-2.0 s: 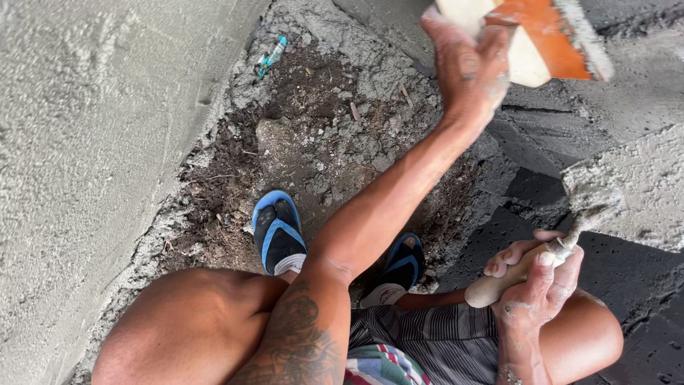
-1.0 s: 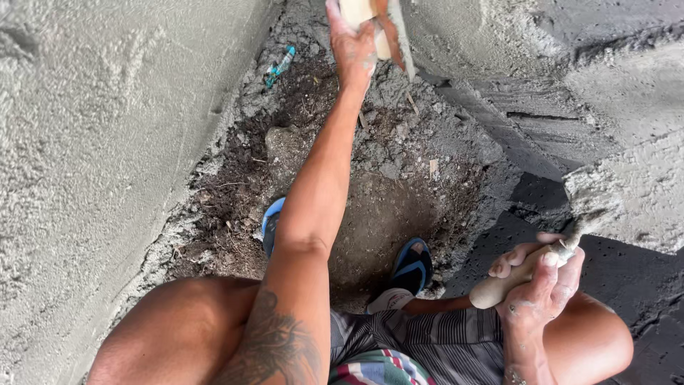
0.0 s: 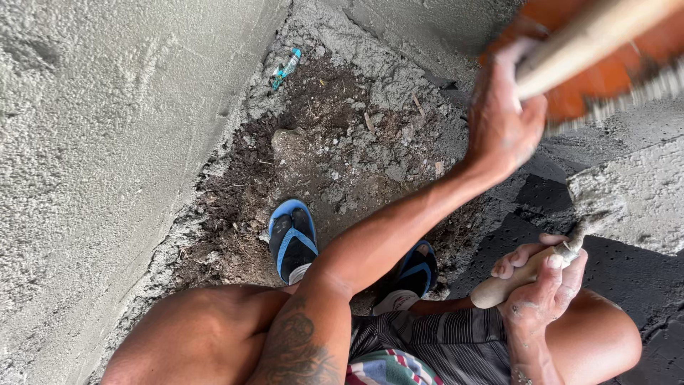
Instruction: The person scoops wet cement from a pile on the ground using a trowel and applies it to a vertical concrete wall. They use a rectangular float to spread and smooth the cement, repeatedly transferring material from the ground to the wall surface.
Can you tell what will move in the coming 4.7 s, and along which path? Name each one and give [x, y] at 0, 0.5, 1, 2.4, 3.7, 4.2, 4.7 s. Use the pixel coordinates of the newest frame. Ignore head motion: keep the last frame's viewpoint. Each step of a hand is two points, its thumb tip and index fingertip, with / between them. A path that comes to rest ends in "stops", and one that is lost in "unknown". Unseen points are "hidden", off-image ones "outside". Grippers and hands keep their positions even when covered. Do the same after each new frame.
orange rectangular float with wooden handle: [598, 53] [382, 22] [426, 31] [615, 51] [407, 47] [354, 103] [164, 288]
pointed steel trowel with wooden handle: [609, 209] [604, 209] [602, 217] [599, 225] [574, 226] [516, 155] [299, 216]
left hand: [536, 95]/[524, 46] [376, 27]/[340, 9] [412, 25]/[378, 1] [570, 65]/[553, 4] [393, 38]/[364, 24] [351, 140]/[327, 91] [193, 311]/[166, 301]
right hand: [557, 257]/[547, 245] [550, 256]/[541, 245] [549, 262]/[540, 251] [556, 266]/[546, 256] [539, 272]/[524, 267] [473, 253]/[463, 234] [371, 243]/[349, 221]

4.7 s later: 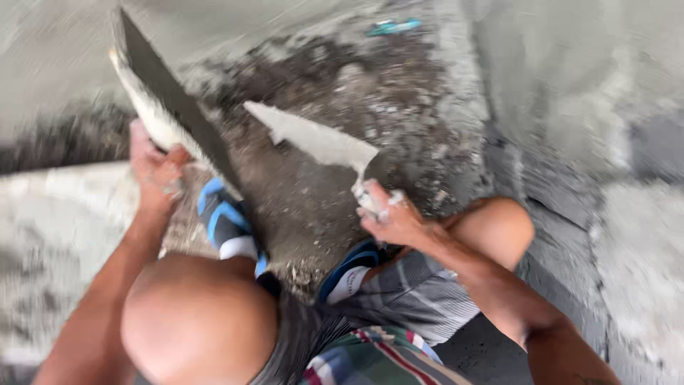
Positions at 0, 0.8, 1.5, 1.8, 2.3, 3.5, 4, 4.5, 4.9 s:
orange rectangular float with wooden handle: [171, 105] [146, 348] [152, 311] [180, 302] [166, 228] [401, 122] [498, 133] [526, 143] [552, 148]
pointed steel trowel with wooden handle: [326, 148] [106, 179] [89, 304] [119, 296] [99, 259] [616, 281] [651, 374] [619, 349] [617, 339]
left hand: [180, 145]/[161, 118] [151, 337]/[145, 346] [144, 316]/[143, 310] [183, 294]/[179, 290] [179, 227]/[173, 220] [393, 138]/[403, 124] [492, 143]/[495, 119] [518, 172]/[507, 131] [538, 177]/[529, 133]
right hand: [363, 214]/[359, 184] [142, 198]/[129, 183] [109, 279]/[107, 280] [156, 270]/[146, 266] [171, 242]/[134, 232] [465, 284]/[483, 276] [539, 351]/[552, 339] [520, 329]/[524, 324] [522, 325]/[525, 318]

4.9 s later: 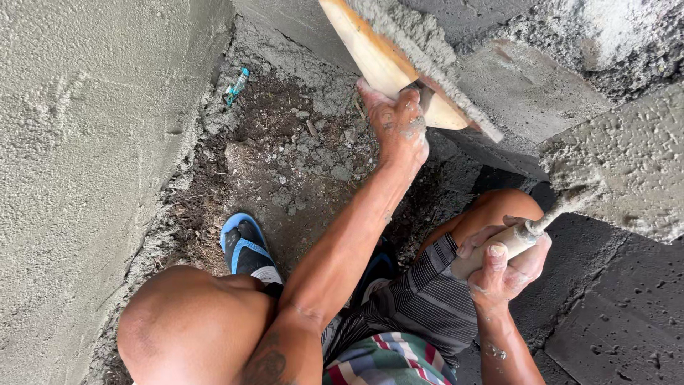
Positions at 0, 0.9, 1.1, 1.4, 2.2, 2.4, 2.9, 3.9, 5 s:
orange rectangular float with wooden handle: [406, 62] [492, 18] [513, 13] [551, 4] [515, 79] [521, 100] [297, 83] [402, 67] hidden
pointed steel trowel with wooden handle: [593, 182] [595, 213] [607, 217] [611, 222] [426, 84] [436, 79] [462, 66] [674, 110] [587, 161]
left hand: [419, 95]/[380, 67] [498, 56]/[458, 30] [525, 54]/[486, 30] [592, 80]/[540, 25] [600, 140]/[589, 56] [493, 127]/[466, 58] [309, 119]/[285, 86] [410, 96]/[372, 75] unknown
right hand: [497, 244]/[509, 225] [543, 239]/[557, 219] [552, 245]/[567, 222] [566, 240]/[582, 208] [446, 149]/[462, 141] [458, 154]/[462, 133] [468, 148]/[495, 125] [615, 192]/[620, 185] [518, 257]/[524, 252]

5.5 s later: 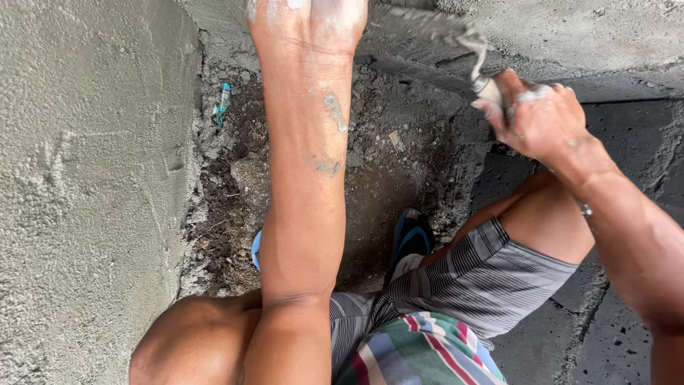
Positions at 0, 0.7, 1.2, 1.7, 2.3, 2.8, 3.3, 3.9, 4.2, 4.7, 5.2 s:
orange rectangular float with wooden handle: hidden [219, 36] [327, 233] [317, 370] outside [382, 383] [382, 371] [370, 362] [375, 373] outside outside
pointed steel trowel with wooden handle: [444, 34] [641, 43] [442, 85] [264, 297] [233, 372] hidden hidden hidden hidden outside outside
right hand: [483, 106]/[508, 88] [622, 91]/[616, 80] [538, 187]/[552, 154] [331, 295]/[322, 261] [247, 376]/[237, 348] unknown

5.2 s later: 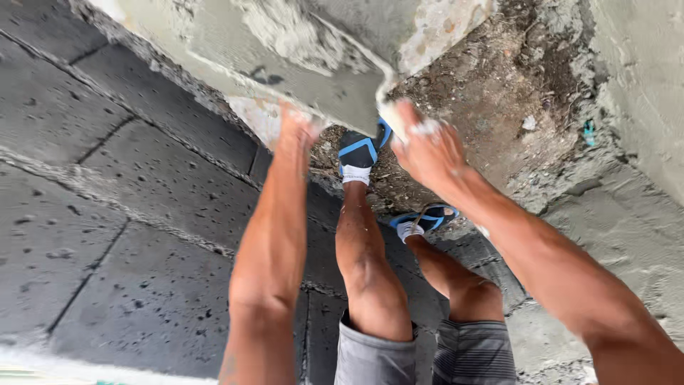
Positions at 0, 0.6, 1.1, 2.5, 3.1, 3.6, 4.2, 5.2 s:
orange rectangular float with wooden handle: [289, 62] [441, 124] [491, 211] [576, 283] [554, 331] [543, 338] [479, 326] [522, 176]
pointed steel trowel with wooden handle: [358, 56] [492, 241] outside [468, 346] [457, 337] [451, 217] [472, 226] [457, 214]
left hand: [302, 65]/[313, 56] [463, 119]/[460, 120] [502, 209]/[492, 200] [552, 279]/[572, 278] [539, 315]/[568, 324] [524, 326]/[556, 334] [455, 338]/[477, 350] [523, 182]/[516, 176]
right hand: [403, 139]/[407, 108] [485, 309]/[515, 299] [529, 363]/[532, 373] [474, 319]/[463, 319] [465, 324]/[456, 325] [429, 214]/[428, 210] [433, 211]/[435, 211] [437, 210]/[440, 209]

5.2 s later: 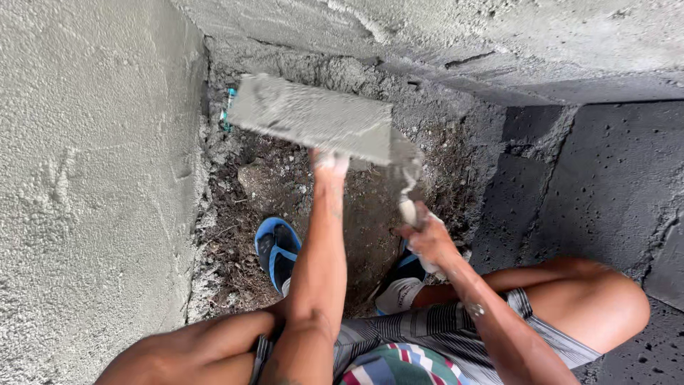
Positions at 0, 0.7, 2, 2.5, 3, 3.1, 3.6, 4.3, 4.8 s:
orange rectangular float with wooden handle: [312, 118] [377, 55] outside outside outside outside [167, 160] [343, 191] [408, 202]
pointed steel trowel with wooden handle: [404, 171] [424, 182] [387, 167] [381, 168] [366, 166] [356, 163] [302, 120] [334, 96] [335, 54]
left hand: [315, 119]/[319, 111] [395, 67]/[355, 59] outside outside unknown
right hand: [405, 230]/[406, 211] [411, 238]/[417, 226] [395, 241]/[397, 226] [393, 243]/[394, 216] [380, 240]/[377, 217] [371, 236]/[369, 216] [352, 179]/[347, 172] [402, 189]/[373, 181] [431, 230]/[407, 210]

